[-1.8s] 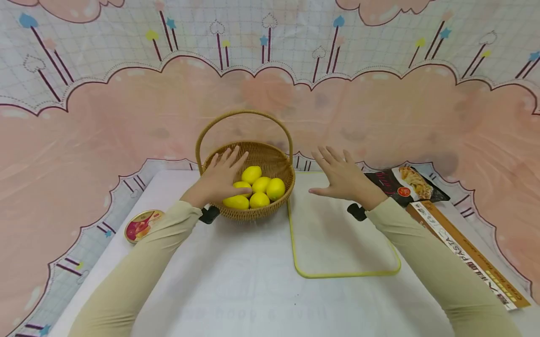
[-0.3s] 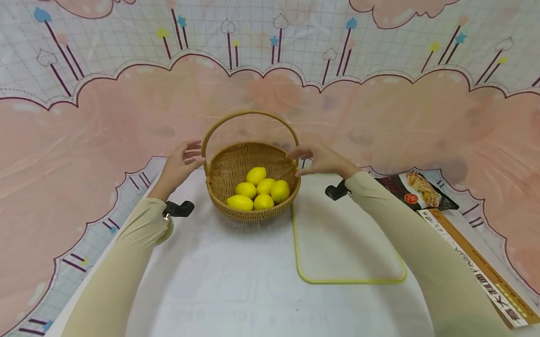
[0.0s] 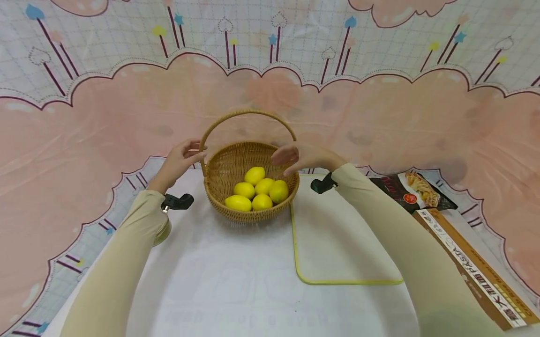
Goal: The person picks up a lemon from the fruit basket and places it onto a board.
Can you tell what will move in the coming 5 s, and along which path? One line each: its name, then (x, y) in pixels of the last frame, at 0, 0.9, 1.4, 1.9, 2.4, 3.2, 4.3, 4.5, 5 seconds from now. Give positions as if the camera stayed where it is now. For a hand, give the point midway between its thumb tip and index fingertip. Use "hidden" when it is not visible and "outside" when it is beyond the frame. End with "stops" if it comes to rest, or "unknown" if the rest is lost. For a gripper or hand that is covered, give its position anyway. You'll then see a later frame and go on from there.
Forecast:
yellow lemon: (238, 203) (238, 203) (238, 203) (237, 204) (237, 205) (236, 206) (232, 203) (232, 199) (230, 187)
left hand: (200, 147) (202, 137) (209, 133) (210, 132) (205, 139) stops
right hand: (271, 167) (229, 186) (229, 194) (229, 203) (228, 207) (229, 208) (227, 204) (226, 199) (225, 185)

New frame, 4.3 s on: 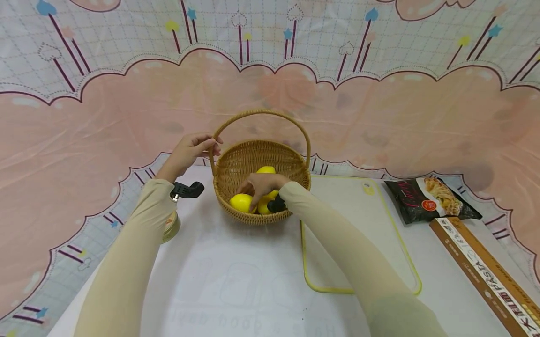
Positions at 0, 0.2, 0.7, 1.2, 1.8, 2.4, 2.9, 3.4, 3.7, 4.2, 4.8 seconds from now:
yellow lemon: (242, 203) (242, 199) (240, 187) (242, 169) (260, 164) (295, 169) (322, 174) (334, 179) (330, 181) (326, 186) (321, 187)
right hand: (237, 204) (236, 199) (236, 184) (237, 167) (256, 162) (291, 168) (319, 173) (329, 179) (326, 179) (320, 185) (314, 185)

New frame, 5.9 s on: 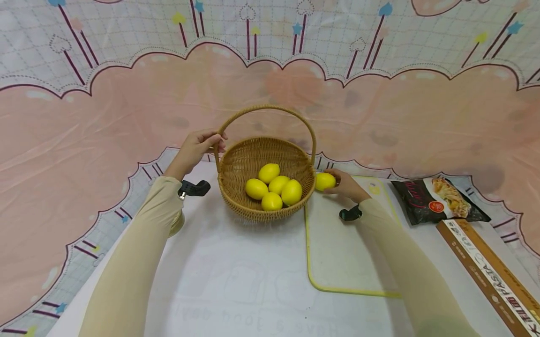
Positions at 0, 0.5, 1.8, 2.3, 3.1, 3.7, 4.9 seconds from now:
right hand: (317, 182) (318, 181) (318, 183) (333, 168) (307, 162) (274, 177) (282, 183)

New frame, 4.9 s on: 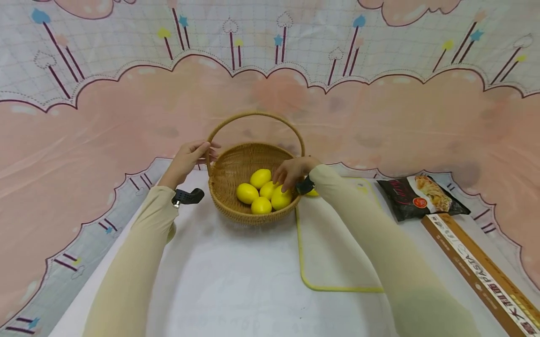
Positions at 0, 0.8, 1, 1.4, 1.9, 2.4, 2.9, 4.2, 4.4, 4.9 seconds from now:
yellow lemon: (281, 198) (279, 200) (277, 200) (276, 200) (276, 201) (276, 203) (276, 203) (261, 182) (265, 173) (292, 167)
right hand: (271, 187) (274, 191) (272, 193) (268, 194) (268, 197) (268, 199) (267, 201) (256, 178) (260, 171) (287, 165)

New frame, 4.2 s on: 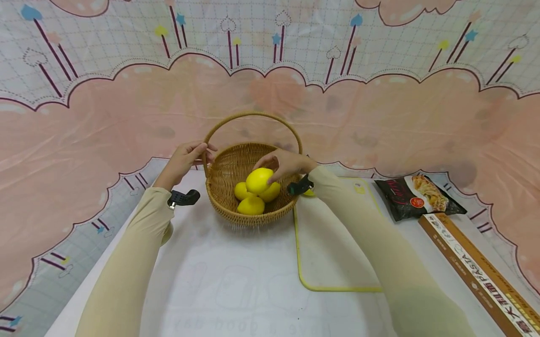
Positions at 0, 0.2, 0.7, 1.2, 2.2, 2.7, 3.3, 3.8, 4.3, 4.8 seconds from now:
yellow lemon: (260, 181) (263, 172) (290, 166) (327, 167) (346, 179) (342, 185) stops
right hand: (255, 177) (259, 170) (286, 164) (322, 165) (342, 177) (338, 183) stops

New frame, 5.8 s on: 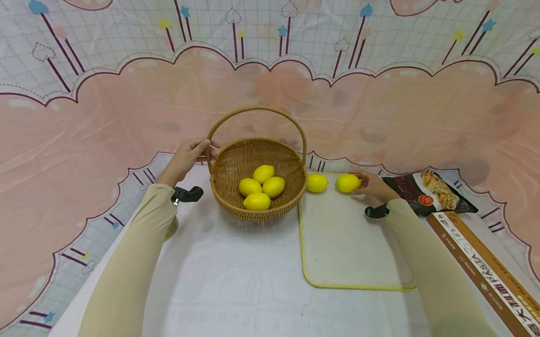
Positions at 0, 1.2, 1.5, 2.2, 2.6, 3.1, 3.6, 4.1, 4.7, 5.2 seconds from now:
right hand: (343, 183) (344, 183) (343, 184) (343, 183) (345, 182) (353, 173) (344, 161) (316, 165) (270, 174) (252, 178)

